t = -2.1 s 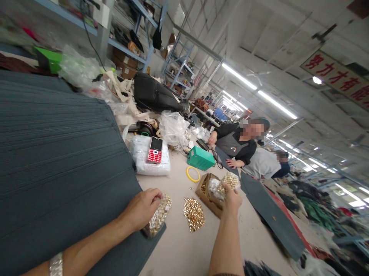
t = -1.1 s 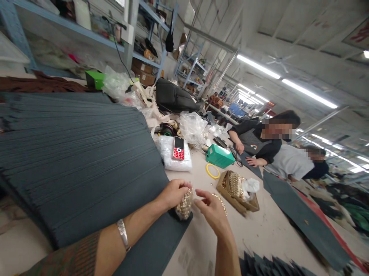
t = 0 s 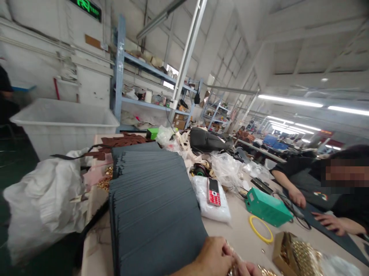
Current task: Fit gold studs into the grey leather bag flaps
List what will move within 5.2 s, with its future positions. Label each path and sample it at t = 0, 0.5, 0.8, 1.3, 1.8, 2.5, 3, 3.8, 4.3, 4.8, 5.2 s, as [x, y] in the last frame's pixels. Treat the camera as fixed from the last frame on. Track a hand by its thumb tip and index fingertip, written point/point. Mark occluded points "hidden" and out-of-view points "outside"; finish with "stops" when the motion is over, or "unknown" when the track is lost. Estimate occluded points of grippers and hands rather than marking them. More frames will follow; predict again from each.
bundle of gold studs: [232, 270] [232, 274] outside outside outside outside [239, 267] [233, 275] [227, 263] [223, 262] [224, 264]
small clear plastic bag: [232, 268] [232, 273] [232, 275] outside outside outside [241, 267] [235, 275] [230, 264] [226, 261] [228, 265]
left hand: [230, 260]/[232, 261] [229, 261]/[231, 254] [231, 268]/[233, 256] [233, 271]/[235, 257] [227, 247]/[233, 247] [248, 255]/[249, 249] [246, 248]/[244, 240] [254, 269]/[246, 256] [239, 237]/[237, 250] [233, 230]/[234, 250] [243, 250]/[233, 243]

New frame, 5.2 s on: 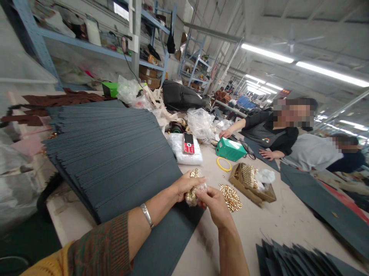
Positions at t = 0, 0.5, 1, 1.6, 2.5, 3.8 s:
bundle of gold studs: [193, 189] [193, 190] [193, 187] [197, 189] [198, 187] [203, 196]
small clear plastic bag: [195, 189] [195, 189] [196, 185] [199, 188] [201, 185] [203, 194]
left hand: [207, 178]/[201, 176] [206, 185]/[201, 170] [199, 184]/[194, 164] [200, 189]/[199, 165] [206, 183]/[201, 168] [211, 182]/[212, 183]
right hand: [196, 190]/[198, 199] [198, 195]/[199, 199] [198, 190]/[200, 196] [200, 189]/[201, 190] [209, 185]/[210, 177] [211, 182]/[210, 178]

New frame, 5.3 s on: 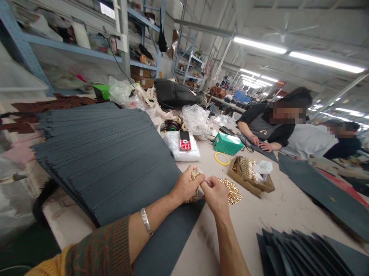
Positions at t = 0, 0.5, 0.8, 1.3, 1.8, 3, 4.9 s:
left hand: [204, 176]/[202, 172] [206, 179]/[203, 174] [203, 176]/[201, 172] [206, 181]/[199, 169] [195, 181]/[200, 164] [193, 171]/[195, 178] [198, 171]/[199, 173]
right hand: [202, 180]/[204, 187] [206, 180]/[205, 180] [206, 181]/[204, 179] [208, 184]/[205, 175] [209, 187]/[205, 176] [207, 181]/[206, 173] [208, 178]/[208, 177]

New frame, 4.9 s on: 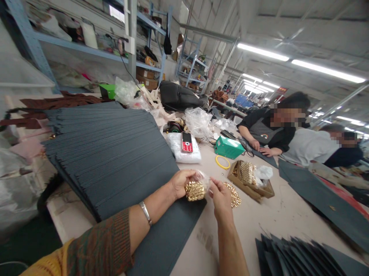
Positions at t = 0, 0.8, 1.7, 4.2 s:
bundle of gold studs: [195, 190] [199, 219] [194, 215] [198, 193]
small clear plastic bag: [199, 184] [217, 192] [222, 234] hidden
left hand: [200, 173]/[200, 176] [211, 208]/[211, 191] [212, 204]/[214, 197] [203, 186]/[198, 172]
right hand: [209, 181]/[209, 179] [220, 179]/[220, 187] [220, 231]/[218, 209] [191, 197]/[198, 190]

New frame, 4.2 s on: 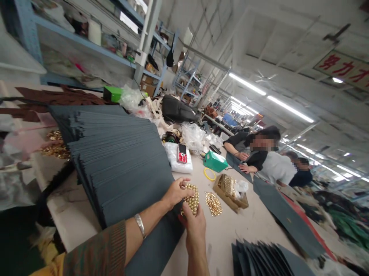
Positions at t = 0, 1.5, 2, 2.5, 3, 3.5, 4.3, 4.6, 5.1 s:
bundle of gold studs: [191, 200] [182, 196] [180, 197] [177, 198] [184, 191] [187, 195] [187, 202] [186, 201] [184, 204]
left hand: [196, 194]/[191, 181] [183, 172]/[185, 185] [180, 171]/[185, 185] [183, 174]/[186, 186] [182, 171]/[185, 181] [191, 180]/[191, 185] [194, 184]/[192, 190] [192, 182]/[190, 189] [189, 180]/[190, 187]
right hand: [185, 202]/[190, 197] [188, 195]/[186, 191] [185, 195]/[184, 191] [194, 194]/[190, 195] [183, 195]/[190, 189] [192, 194]/[193, 189] [195, 194]/[196, 190] [200, 196]/[194, 194] [194, 198]/[192, 195]

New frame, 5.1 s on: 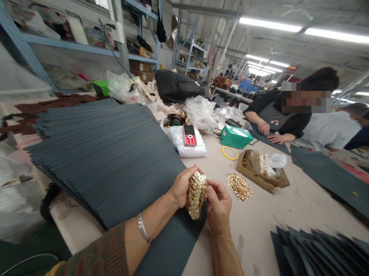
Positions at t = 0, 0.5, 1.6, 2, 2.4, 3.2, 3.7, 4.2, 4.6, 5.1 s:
bundle of gold studs: [196, 195] [197, 192] [196, 192] [198, 193] [197, 192] [195, 193] [195, 193] [195, 193] [190, 188] [189, 188]
left hand: [198, 165]/[202, 173] [202, 167]/[203, 175] [207, 175]/[204, 177] [205, 172]/[202, 175] [209, 180]/[202, 173] [208, 179]/[201, 171] [207, 178]/[200, 171] [206, 177]/[200, 171] [199, 170]/[193, 165] [196, 168]/[190, 164]
right hand: [208, 187]/[206, 183] [201, 184]/[205, 175] [206, 183]/[205, 177] [210, 182]/[205, 174] [210, 182]/[205, 173] [206, 182]/[204, 177] [205, 183]/[204, 174] [208, 181]/[206, 177] [198, 186]/[208, 174] [197, 190]/[208, 173]

